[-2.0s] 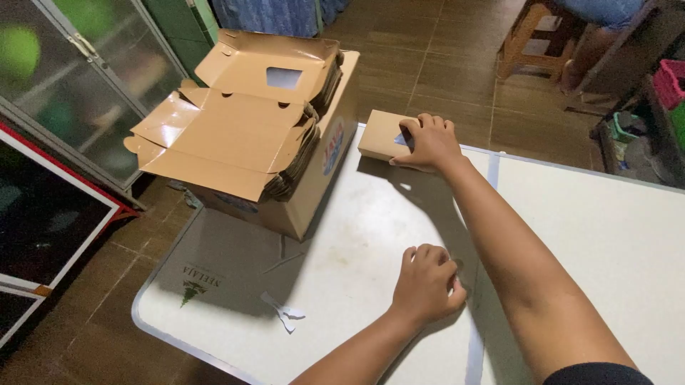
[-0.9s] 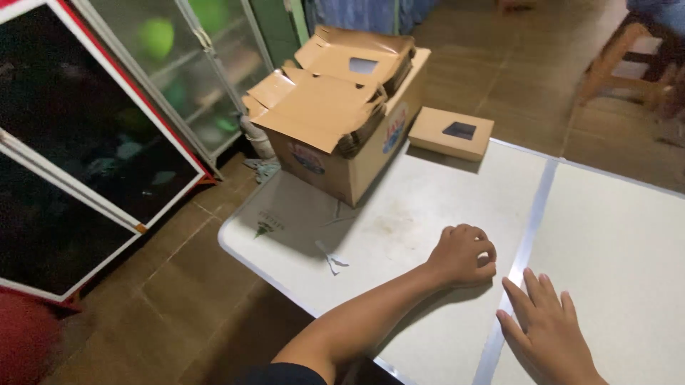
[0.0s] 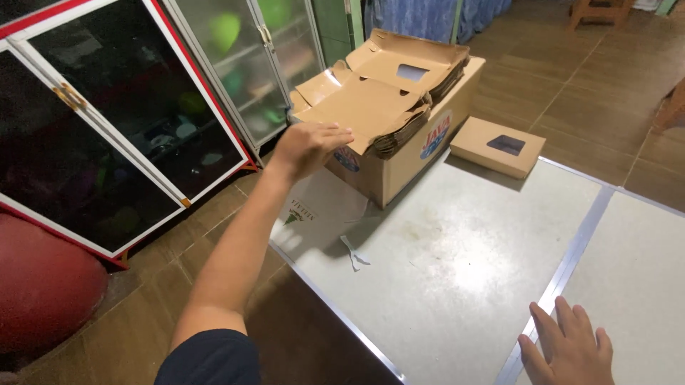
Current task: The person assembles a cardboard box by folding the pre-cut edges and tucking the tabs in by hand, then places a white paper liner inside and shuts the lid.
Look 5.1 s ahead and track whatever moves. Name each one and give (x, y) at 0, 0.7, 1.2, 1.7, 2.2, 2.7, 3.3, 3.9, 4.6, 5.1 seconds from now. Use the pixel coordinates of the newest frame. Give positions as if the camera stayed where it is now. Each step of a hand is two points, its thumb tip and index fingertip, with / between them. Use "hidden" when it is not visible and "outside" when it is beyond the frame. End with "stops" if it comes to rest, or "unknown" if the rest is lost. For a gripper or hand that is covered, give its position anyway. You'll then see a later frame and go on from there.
brown pre-cut cardboard box blank with window: (372, 91) (363, 38) (562, 146) (573, 289) (569, 286) (565, 284) (563, 281) (559, 280) (523, 264) (516, 261)
left hand: (332, 140)/(350, 140) (322, 35)/(323, 25) (520, 204)/(542, 200) (578, 364)/(582, 366) outside/(563, 364) outside/(568, 370) outside/(566, 370) (554, 381)/(564, 362) (538, 360)/(579, 325) (556, 354)/(573, 311)
right hand: (519, 332)/(534, 308) (520, 336)/(529, 308) (545, 325)/(552, 303) (538, 336)/(554, 353) (539, 332)/(553, 348) (534, 331)/(540, 340) (552, 336)/(555, 331) (556, 326)/(563, 333) (596, 340)/(616, 318) (608, 336)/(625, 314)

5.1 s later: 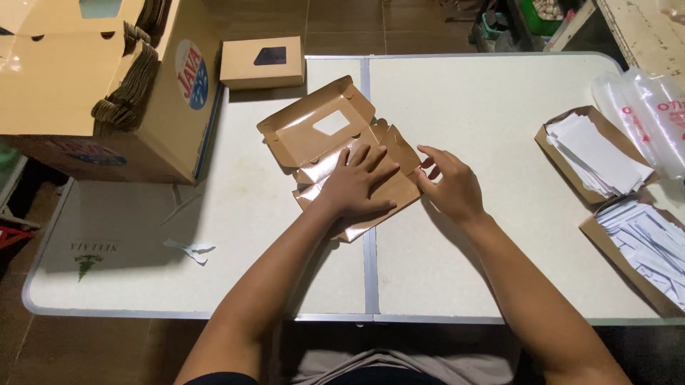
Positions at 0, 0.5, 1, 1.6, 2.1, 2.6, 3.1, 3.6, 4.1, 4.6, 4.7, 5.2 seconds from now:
brown pre-cut cardboard box blank with window: (340, 157) (338, 157) (338, 158) (350, 160) (348, 159) (349, 159) (363, 162) (383, 178) (385, 180) (389, 186) stops
left hand: (399, 207)/(395, 169) (394, 197)/(395, 166) (385, 186)/(391, 166) (388, 190)/(367, 149) (372, 175)/(365, 149) (366, 178)/(366, 149) (378, 187)/(378, 159) (389, 201)/(395, 174) (389, 203)/(396, 176) (388, 209)/(399, 184) (389, 210)/(400, 184) (383, 215)/(402, 189)
right hand: (418, 171)/(419, 149) (403, 200)/(398, 187) (414, 182)/(408, 170) (431, 182)/(433, 167) (400, 189)/(395, 175) (398, 189)/(397, 172) (431, 183)/(424, 147) (417, 182)/(411, 168) (413, 182)/(411, 173) (437, 158)/(438, 140) (434, 159)/(434, 138) (422, 172)/(416, 161)

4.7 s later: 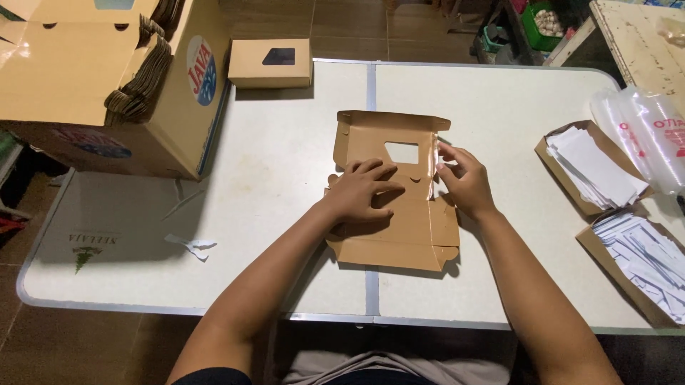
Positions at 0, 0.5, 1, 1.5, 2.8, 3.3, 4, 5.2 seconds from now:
brown pre-cut cardboard box blank with window: (393, 190) (394, 194) (392, 198) (392, 213) (394, 225) (392, 224) (386, 207) (383, 199)
left hand: (391, 213)/(403, 189) (385, 218)/(405, 194) (370, 180)/(391, 162) (359, 176)/(367, 156) (365, 177)/(378, 164) (366, 179)/(376, 163) (359, 168)/(345, 127) (337, 145)/(327, 120)
right hand: (438, 165)/(438, 145) (425, 177)/(419, 167) (432, 191)/(417, 173) (426, 169)/(436, 161) (417, 180)/(411, 166) (457, 155)/(463, 128) (386, 173)/(400, 150) (368, 200)/(382, 161)

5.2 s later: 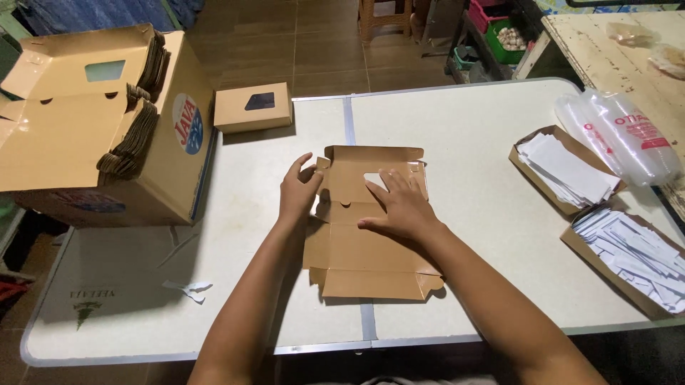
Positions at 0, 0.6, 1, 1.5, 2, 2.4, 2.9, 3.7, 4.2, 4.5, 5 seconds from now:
brown pre-cut cardboard box blank with window: (371, 221) (377, 216) (375, 207) (365, 186) (373, 179) (373, 176) (371, 173) (387, 164) (388, 164) (388, 164) (399, 161)
left hand: (321, 175)/(310, 154) (357, 204)/(354, 189) (357, 202)/(350, 180) (324, 182)/(315, 157) (336, 179)/(333, 170) (351, 196)/(346, 179) (347, 208)/(342, 178) (358, 203)/(357, 175) (350, 212)/(354, 174) (345, 199)/(341, 156) (338, 189)/(335, 150)
right hand: (357, 225)/(366, 185) (359, 215)/(371, 186) (360, 228)/(369, 189) (360, 222)/(373, 182) (359, 213)/(377, 179) (361, 212)/(370, 186) (354, 222)/(367, 182) (360, 209)/(378, 173) (359, 212)/(358, 174) (358, 212)/(357, 190) (366, 199)/(364, 184)

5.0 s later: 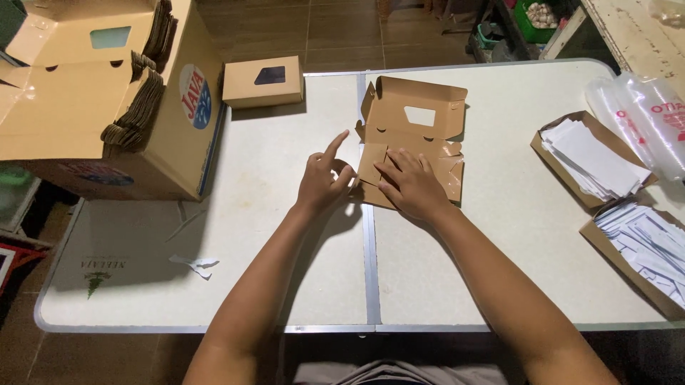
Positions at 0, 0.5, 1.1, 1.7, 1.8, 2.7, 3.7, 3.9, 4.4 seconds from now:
brown pre-cut cardboard box blank with window: (413, 144) (414, 145) (411, 144) (410, 144) (411, 145) (392, 150) (384, 144) stops
left hand: (348, 171)/(348, 130) (359, 197)/(369, 183) (355, 201)/(364, 182) (365, 194)/(375, 164) (359, 200)/(384, 177) (360, 212)/(337, 187) (373, 196)/(383, 190) stops
right hand: (377, 183)/(375, 167) (389, 179)/(376, 165) (387, 179)/(376, 164) (386, 182)/(382, 154) (389, 185)/(382, 158) (406, 221)/(400, 183) (378, 201)/(396, 173) (362, 201)/(391, 164) (400, 194)/(403, 157)

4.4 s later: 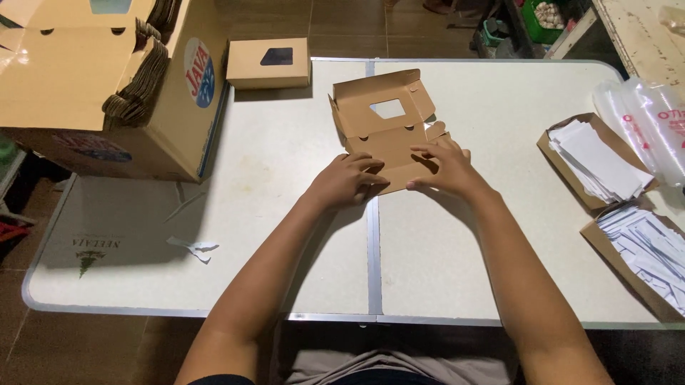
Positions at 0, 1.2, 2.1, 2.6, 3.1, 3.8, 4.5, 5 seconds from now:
brown pre-cut cardboard box blank with window: (392, 135) (359, 167) (353, 180) (351, 179) (356, 160) (352, 165) (355, 166) (338, 163)
left hand: (374, 188)/(388, 183) (379, 199)/(379, 182) (393, 168)/(413, 141) (404, 149)/(412, 143) (402, 162)/(401, 161) (397, 166)/(400, 162) (408, 173)/(412, 166) (394, 152)/(393, 149)
right hand: (406, 186)/(410, 149) (442, 168)/(442, 165) (422, 160)/(425, 150) (423, 156)/(423, 151) (426, 152)/(425, 155) (424, 152)/(422, 161) (412, 166)/(414, 169) (402, 164)/(411, 149)

